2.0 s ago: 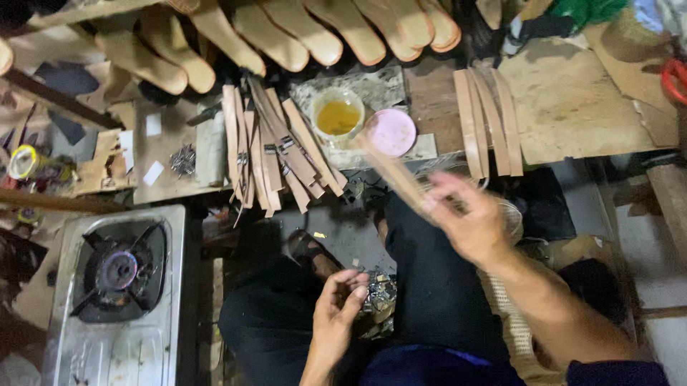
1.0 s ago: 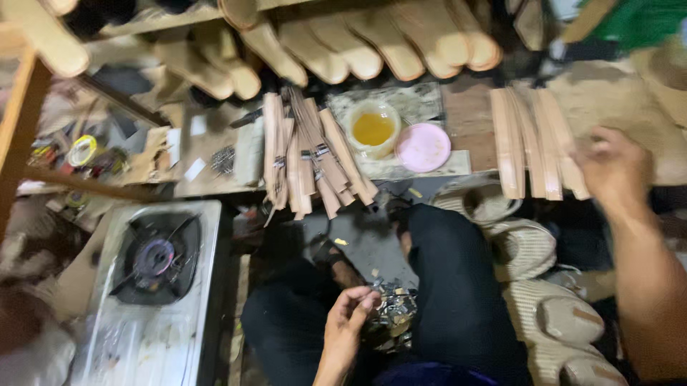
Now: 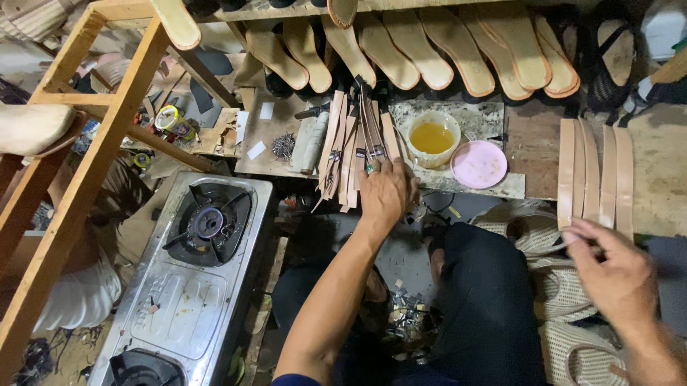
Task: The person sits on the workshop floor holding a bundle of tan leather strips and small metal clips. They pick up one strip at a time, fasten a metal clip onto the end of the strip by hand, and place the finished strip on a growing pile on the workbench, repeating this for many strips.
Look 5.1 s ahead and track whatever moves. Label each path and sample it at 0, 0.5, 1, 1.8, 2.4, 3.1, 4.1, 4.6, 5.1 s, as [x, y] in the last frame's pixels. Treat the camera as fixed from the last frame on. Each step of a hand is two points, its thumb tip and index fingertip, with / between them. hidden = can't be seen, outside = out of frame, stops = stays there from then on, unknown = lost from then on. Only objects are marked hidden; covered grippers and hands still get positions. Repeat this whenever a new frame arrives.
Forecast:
tan leather strip: hidden hidden [393, 253] [366, 325] [369, 335] [387, 339] [383, 340] [367, 307] [379, 267]
left hand: [414, 180]/[399, 167] [390, 232]/[386, 218] [413, 312]/[415, 293] [358, 291]/[360, 288] [366, 298]/[368, 294] [370, 284]/[381, 270] [359, 283]/[372, 266] [347, 271]/[352, 254] [403, 306]/[410, 301]
right hand: [568, 240]/[575, 221] [460, 261]/[472, 225] [403, 269]/[416, 222] [426, 195]/[430, 174] [426, 168]/[438, 142] [394, 286]/[377, 267] [407, 278]/[388, 267] [387, 326]/[380, 276] [396, 262]/[394, 219]

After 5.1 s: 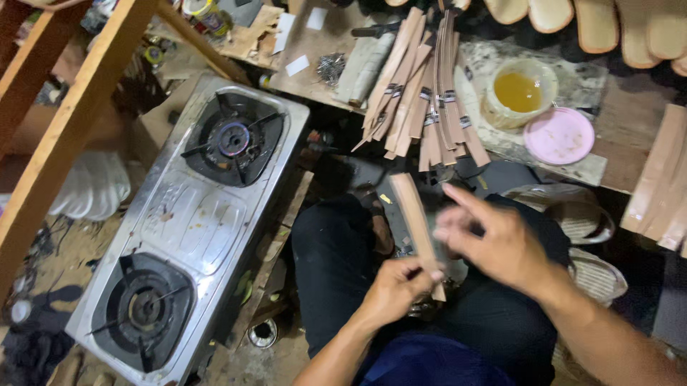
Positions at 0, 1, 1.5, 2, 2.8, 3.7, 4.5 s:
tan leather strip: [416, 231] [380, 216] [390, 220] [393, 227] outside outside outside
left hand: [438, 277]/[445, 273] [404, 231]/[413, 228] [410, 238]/[420, 241] [403, 239]/[416, 239] [393, 290]/[400, 285] [411, 286]/[410, 289] [416, 134]/[413, 132]
right hand: [449, 233]/[457, 185] [448, 259]/[424, 236] [455, 258]/[432, 242] [471, 261]/[457, 239] outside outside [621, 252]/[632, 236]

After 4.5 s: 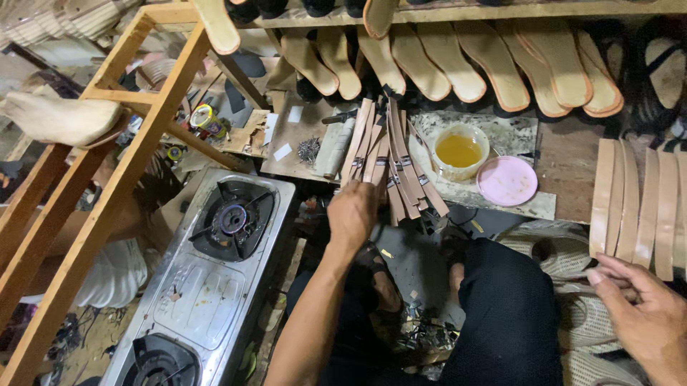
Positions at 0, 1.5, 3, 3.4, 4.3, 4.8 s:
tan leather strip: [372, 161] [402, 330] [403, 343] [404, 351] [385, 299] [387, 282]
left hand: [373, 193]/[370, 192] [383, 287]/[388, 283] [397, 289]/[402, 288] [398, 292]/[410, 289] [374, 274]/[381, 258] [412, 310]/[416, 310]
right hand: [591, 278]/[599, 260] [461, 169]/[471, 159] [418, 306]/[402, 287] [425, 296]/[402, 280] [405, 322]/[404, 280] [429, 237]/[429, 212]

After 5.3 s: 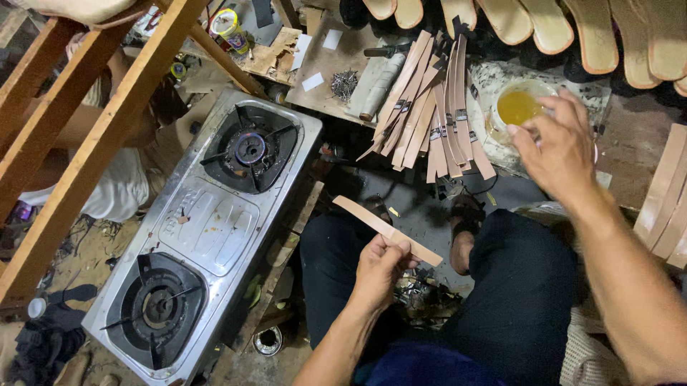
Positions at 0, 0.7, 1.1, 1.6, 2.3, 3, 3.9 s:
tan leather strip: [388, 231] [388, 224] [375, 222] [423, 242] outside outside hidden
left hand: [406, 242]/[408, 242] [409, 237]/[410, 236] [393, 232]/[397, 231] [440, 292]/[446, 276] [422, 299]/[428, 296] [426, 277]/[431, 284] [404, 252]/[408, 245]
right hand: [513, 132]/[523, 134] [449, 263]/[428, 245] [457, 270]/[439, 252] [440, 284]/[450, 244] outside [653, 238]/[675, 221] [477, 168]/[481, 138]

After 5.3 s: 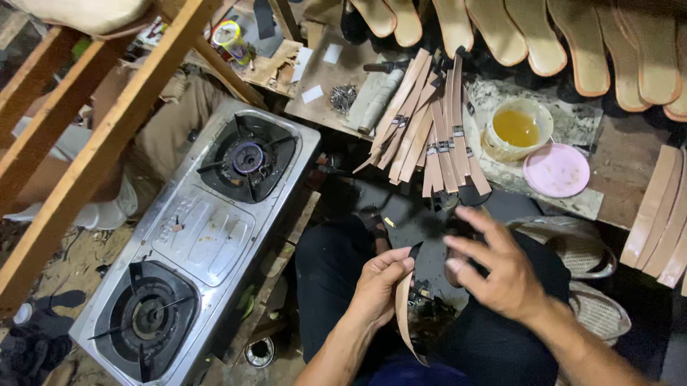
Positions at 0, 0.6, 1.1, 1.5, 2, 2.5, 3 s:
tan leather strip: [403, 311] [410, 331] [410, 280] [418, 272] [377, 244] [376, 239] [383, 250]
left hand: [410, 261]/[419, 252] [418, 277]/[427, 259] [398, 255]/[400, 235] [434, 304]/[435, 306] [392, 254]/[397, 256] [395, 249]/[401, 249] [386, 249]/[399, 249]
right hand: [454, 264]/[454, 242] [446, 272]/[427, 250] [422, 302]/[431, 262] [439, 245]/[443, 215] [474, 194]/[483, 192] [439, 282]/[419, 259] [446, 282]/[423, 268]

